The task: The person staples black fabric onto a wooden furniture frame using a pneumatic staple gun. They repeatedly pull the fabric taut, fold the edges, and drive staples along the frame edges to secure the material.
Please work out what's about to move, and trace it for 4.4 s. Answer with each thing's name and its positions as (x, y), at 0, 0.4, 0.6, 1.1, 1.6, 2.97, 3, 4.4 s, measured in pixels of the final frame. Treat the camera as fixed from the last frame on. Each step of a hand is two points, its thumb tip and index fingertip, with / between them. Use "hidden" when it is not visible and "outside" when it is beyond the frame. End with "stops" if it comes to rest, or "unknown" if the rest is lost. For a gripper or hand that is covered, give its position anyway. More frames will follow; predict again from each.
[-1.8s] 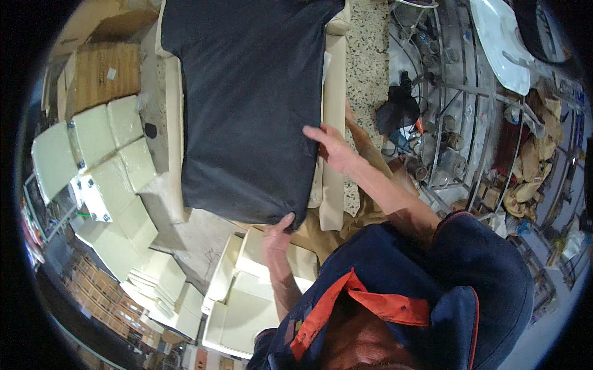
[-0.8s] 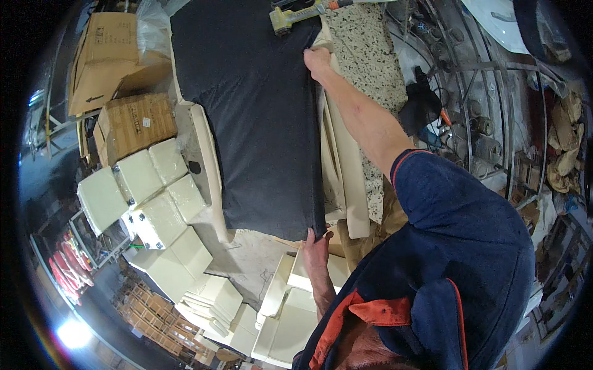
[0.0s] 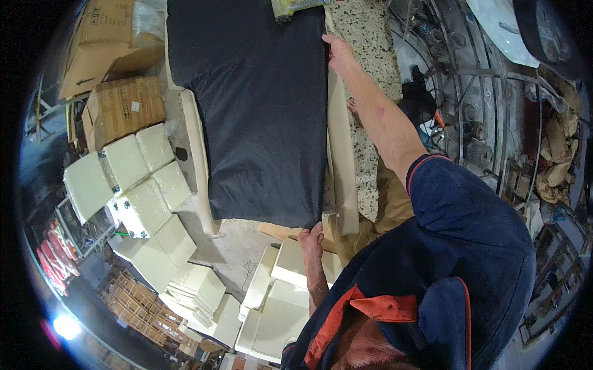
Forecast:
black fabric sheet: (259, 92) (258, 109) (258, 107) (259, 98) (255, 94) (261, 101) stops
left hand: (320, 225)/(315, 222) (320, 226)/(316, 221) (322, 224)/(320, 218) (325, 221)/(323, 216) (325, 221)/(325, 216) (329, 225)/(325, 222) (329, 225)/(325, 222) (330, 225)/(330, 223)
right hand: (322, 37)/(323, 37) (310, 54)/(313, 50) (311, 63)/(313, 64) (315, 62)/(320, 63) (303, 48)/(303, 49) (315, 54)/(317, 57) (314, 53)/(318, 55) (316, 52)/(320, 53)

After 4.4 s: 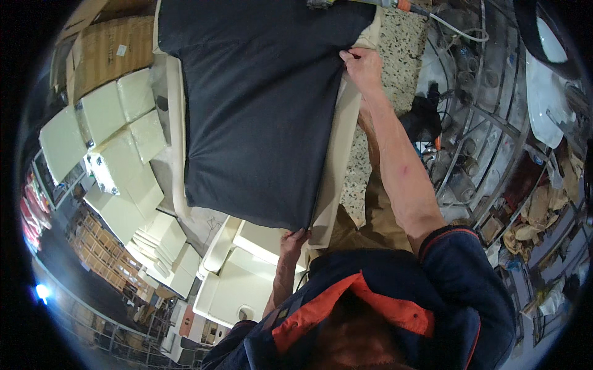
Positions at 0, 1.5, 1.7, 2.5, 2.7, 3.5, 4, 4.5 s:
black fabric sheet: (259, 85) (258, 88) (258, 87) (265, 103) (265, 106) (263, 111) (257, 114) (265, 98)
yellow pneumatic staple gun: (347, 3) (347, 3) (347, 3) (334, 7) (341, 9) (353, 72) (355, 72) (341, 14)
left hand: (301, 231)/(302, 229) (345, 77)/(337, 62) (350, 75)/(340, 60) (356, 76)/(343, 58) (358, 76)/(344, 58) (362, 77)/(343, 58) (345, 100)/(334, 87) (285, 223)/(304, 222)
right hand: (342, 53)/(346, 54) (343, 52)/(352, 53) (344, 52)/(354, 54) outside (366, 11)/(380, 2) (387, 81)/(380, 59) (384, 80)/(383, 64) (368, 10)/outside

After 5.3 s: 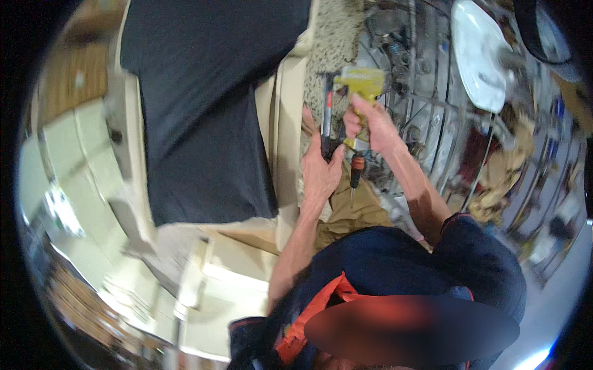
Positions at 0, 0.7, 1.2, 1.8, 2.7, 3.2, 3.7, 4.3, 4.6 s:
yellow pneumatic staple gun: (355, 97) (381, 251) (381, 270) (371, 275) (352, 298) (345, 302) (339, 303) (334, 297) (335, 298)
left hand: (339, 148)/(322, 126) (348, 284)/(340, 282) (362, 315)/(366, 304) (350, 296)/(357, 284) (343, 310)/(347, 302) (340, 311)/(340, 304) (335, 313)/(337, 306) (328, 307)/(330, 300) (329, 309)/(331, 301)
right hand: (351, 102)/(344, 108) (389, 267)/(379, 259) (398, 262)/(391, 257) (358, 272)/(350, 271) (327, 310)/(325, 308) (316, 307)/(314, 305) (343, 311)/(342, 310) (354, 303)/(351, 304) (353, 304)/(351, 303)

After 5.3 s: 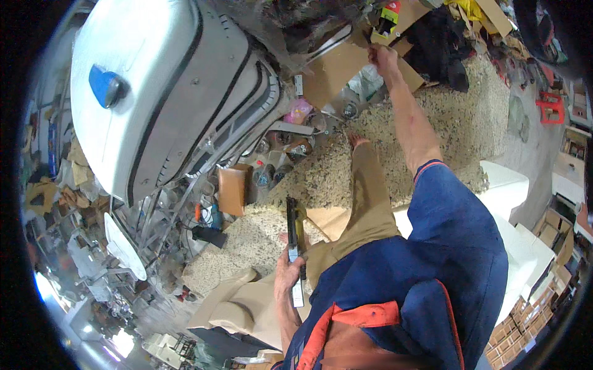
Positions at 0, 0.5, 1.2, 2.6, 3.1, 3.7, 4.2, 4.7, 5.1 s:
yellow pneumatic staple gun: (295, 231) (300, 231) (225, 301) (182, 341) (185, 353) (153, 348) (169, 324) (189, 325) (192, 323)
dark strip of staples: (368, 41) (341, 92) (218, 304) hidden hidden hidden hidden hidden hidden
left hand: (303, 260)/(300, 250) (307, 261)/(302, 248) (248, 316)/(229, 302) (195, 354)/(194, 349) (195, 359)/(194, 356) (228, 341)/(230, 338) (256, 338)/(252, 333) (214, 326)/(212, 324) (217, 322)/(215, 321)
right hand: (374, 46)/(370, 47) (347, 108)/(349, 110) (227, 312)/(232, 308) (185, 334)/(186, 334) (189, 351)/(190, 349) (157, 348)/(154, 346) (169, 324)/(167, 322) (190, 325)/(190, 323) (194, 323)/(194, 321)

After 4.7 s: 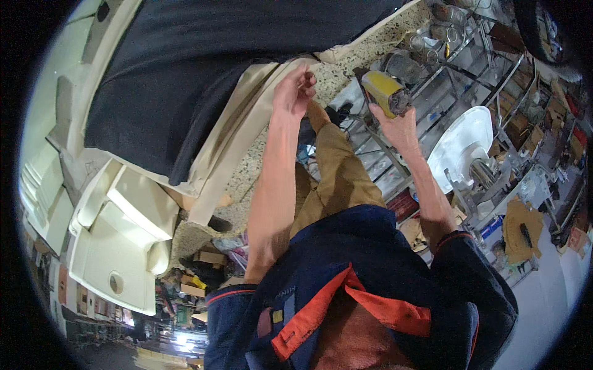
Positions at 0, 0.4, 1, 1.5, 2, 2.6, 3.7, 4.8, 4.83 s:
black fabric sheet: (204, 46) (200, 61) (191, 74) (183, 91) (183, 92) (187, 85) (209, 49) (222, 32) (222, 32)
yellow pneumatic staple gun: (385, 92) (377, 88) (348, 81) (348, 70) (364, 77) (390, 55) (368, 76) (364, 74) (364, 73)
left hand: (300, 66)/(306, 70) (296, 52)/(303, 56) (293, 55)/(290, 46) (293, 50)/(289, 47) (294, 45)/(294, 51) (291, 45)/(290, 47) (307, 44)/(302, 51) (306, 48)/(304, 52) (306, 51)/(304, 54)
right hand: (374, 106)/(378, 96) (360, 100)/(365, 90) (334, 95)/(341, 94) (330, 87)/(338, 83) (341, 94)/(350, 88) (366, 64)/(371, 65) (349, 87)/(359, 85) (346, 85)/(355, 83) (345, 84)/(355, 82)

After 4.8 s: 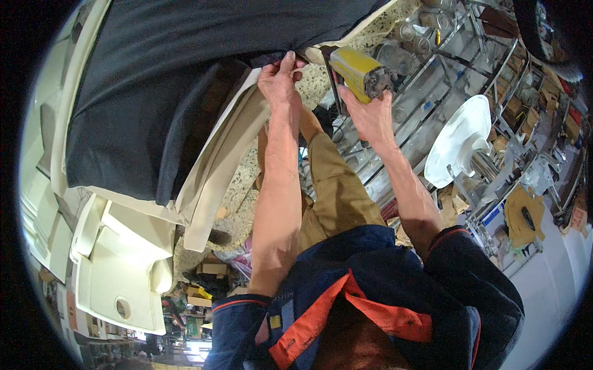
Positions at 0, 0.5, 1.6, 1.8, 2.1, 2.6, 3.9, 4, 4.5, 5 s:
black fabric sheet: (190, 42) (189, 46) (186, 52) (185, 49) (184, 47) (163, 72) (177, 67) (182, 63) (184, 53) (182, 53)
yellow pneumatic staple gun: (359, 73) (361, 70) (351, 62) (352, 63) (362, 35) (345, 4) (366, 41) stops
left hand: (291, 52)/(289, 56) (296, 55)/(293, 60) (291, 54)/(282, 58) (290, 54)/(281, 59) (290, 54)/(279, 55) (274, 96)/(273, 94) (191, 243)/(195, 228) (191, 243)/(199, 228) (240, 190)/(243, 175) (269, 76)/(273, 70)
right hand: (340, 89)/(351, 84) (347, 84)/(359, 85) (344, 76)/(349, 73) (346, 78)/(351, 71) (359, 54)/(371, 31) (343, 31)/(357, 9) (281, 48)/(287, 52) (280, 49)/(284, 52) (278, 51)/(279, 54) (280, 52)/(279, 58)

